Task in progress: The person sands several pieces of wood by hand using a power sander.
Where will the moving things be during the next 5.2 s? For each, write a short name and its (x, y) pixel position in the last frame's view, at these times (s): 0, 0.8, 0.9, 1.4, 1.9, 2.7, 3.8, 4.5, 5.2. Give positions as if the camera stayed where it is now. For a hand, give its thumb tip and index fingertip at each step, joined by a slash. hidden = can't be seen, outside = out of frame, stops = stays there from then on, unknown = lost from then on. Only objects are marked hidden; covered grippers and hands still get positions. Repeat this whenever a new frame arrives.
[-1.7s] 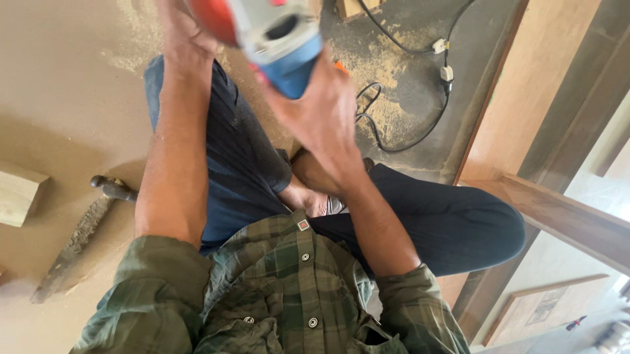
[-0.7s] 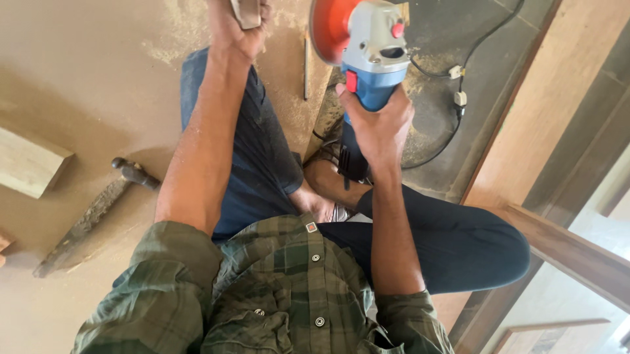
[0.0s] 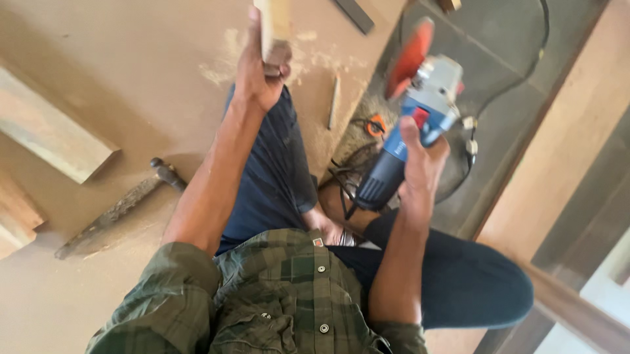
blue angle grinder with orange sanding disc: (415, 123) (413, 142) (408, 138) (407, 139) (409, 135) (404, 108) (355, 21) (381, 27) (263, 83)
pale wooden plank: (275, 28) hidden hidden hidden outside hidden hidden hidden hidden
pinkish wooden plank with grey streak: (47, 124) (47, 124) (47, 124) (25, 87) (221, 44) (242, 4) (239, 2) (228, 6) (250, 9)
left hand: (254, 19)/(280, 24) outside (77, 70)/(9, 86) (117, 153)/(98, 159) (179, 115)/(135, 41) (195, 62)/(163, 29) (189, 59)/(153, 17) (142, 26)/(133, 11) (138, 26)/(137, 17)
right hand: (405, 121)/(405, 121) (410, 126)/(417, 118) (399, 125)/(408, 119) (395, 127)/(402, 121) (397, 127)/(403, 118) (385, 104)/(396, 94) (332, 42)/(348, 28) (358, 55)/(372, 43) (255, 120)/(280, 87)

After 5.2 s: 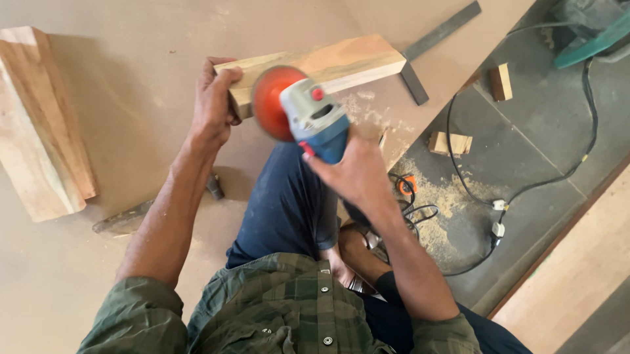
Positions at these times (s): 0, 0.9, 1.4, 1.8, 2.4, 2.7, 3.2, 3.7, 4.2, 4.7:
blue angle grinder with orange sanding disc: (320, 128) (442, 112) (413, 115) (391, 112) (304, 108) (338, 104) (448, 123) (417, 117) (310, 135) (369, 128)
pinkish wooden plank with grey streak: (320, 71) (295, 55) (290, 57) (288, 59) (345, 94) (352, 90) (307, 97) (299, 81) (331, 78) (314, 87)
left hand: (234, 69)/(234, 63) (216, 90)/(221, 87) (236, 98)/(228, 90) (242, 100)/(226, 75) (260, 120)/(250, 87) (258, 122)/(244, 83) (247, 126)/(231, 89) (243, 71)/(236, 61) (248, 73)/(247, 76) (244, 81)/(240, 81)
right hand: (306, 156)/(332, 134) (421, 118)/(431, 109) (391, 124)/(405, 113) (366, 134)/(385, 120) (298, 136)/(327, 106) (328, 133)/(360, 108) (427, 136)/(441, 131) (393, 132)/(420, 120) (297, 163)/(329, 135) (360, 151)/(394, 126)

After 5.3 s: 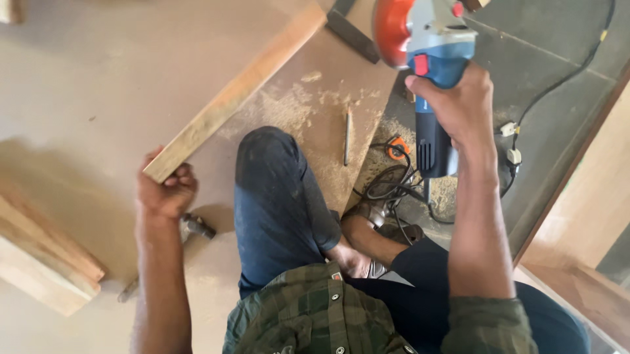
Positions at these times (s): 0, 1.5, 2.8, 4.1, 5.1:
blue angle grinder with orange sanding disc: (435, 64) (419, 163) (348, 138) (310, 153) (328, 151)
pinkish wooden plank with grey streak: (236, 92) (243, 67) (279, 86) (268, 93) (273, 96)
left hand: (157, 147)/(170, 153) (212, 87)/(269, 63) (224, 75)/(271, 56) (230, 79)/(274, 64) (238, 77)/(278, 65)
right hand: (414, 82)/(428, 70) (396, 173)/(403, 165) (328, 162)/(353, 135) (296, 177)/(318, 151) (315, 176)/(338, 150)

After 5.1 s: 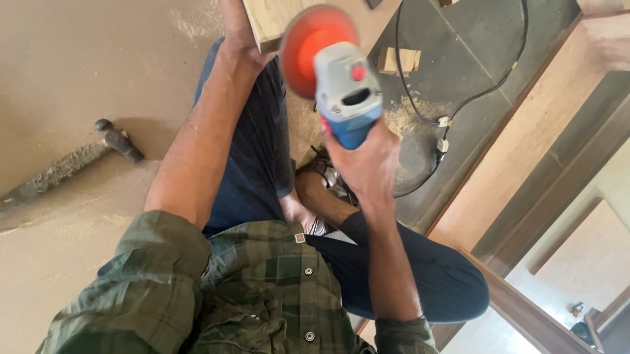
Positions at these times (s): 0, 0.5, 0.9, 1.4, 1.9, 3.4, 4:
blue angle grinder with orange sanding disc: (348, 104) (372, 99) (323, 104) (383, 101) (390, 92) (333, 94) (368, 99)
pinkish wooden plank with grey streak: (274, 18) (288, 20) (269, 13) (283, 23) (278, 22) (279, 10) (300, 20)
right hand: (326, 127)/(356, 106) (345, 118)/(373, 101) (305, 130)/(337, 111) (353, 117)/(379, 105) (360, 112)/(387, 101) (315, 118)/(346, 96) (343, 120)/(368, 104)

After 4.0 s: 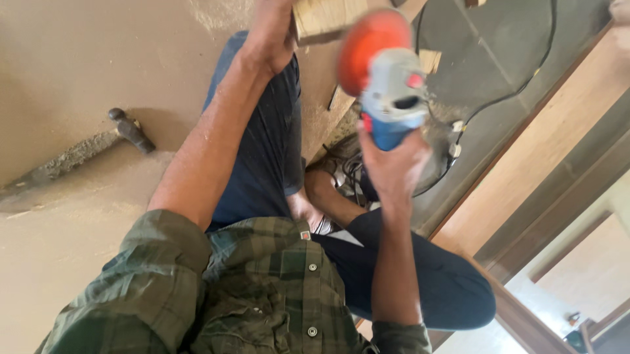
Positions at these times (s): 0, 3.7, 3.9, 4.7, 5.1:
blue angle grinder with orange sanding disc: (390, 104) (382, 93) (347, 86) (408, 104) (358, 100)
pinkish wooden plank with grey streak: (325, 17) hidden hidden (310, 14) (298, 12)
right hand: (362, 124)/(390, 109) (350, 114)/(384, 96) (327, 114)/(367, 87) (373, 121)/(400, 112) (331, 123)/(362, 103)

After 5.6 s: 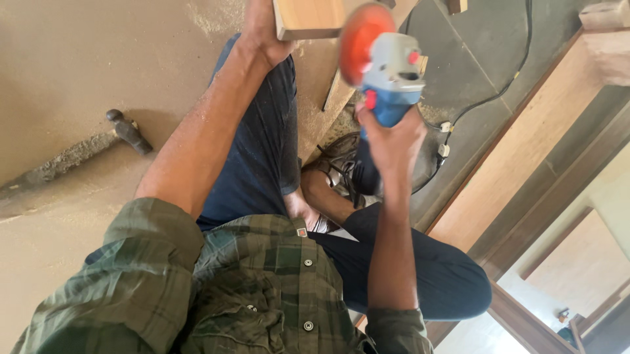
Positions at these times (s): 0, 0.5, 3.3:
blue angle grinder with orange sanding disc: (389, 87) (345, 90) (392, 95)
pinkish wooden plank with grey streak: (309, 17) (288, 10) hidden
right hand: (361, 106)/(383, 97) (324, 117)/(353, 96) (366, 115)/(397, 99)

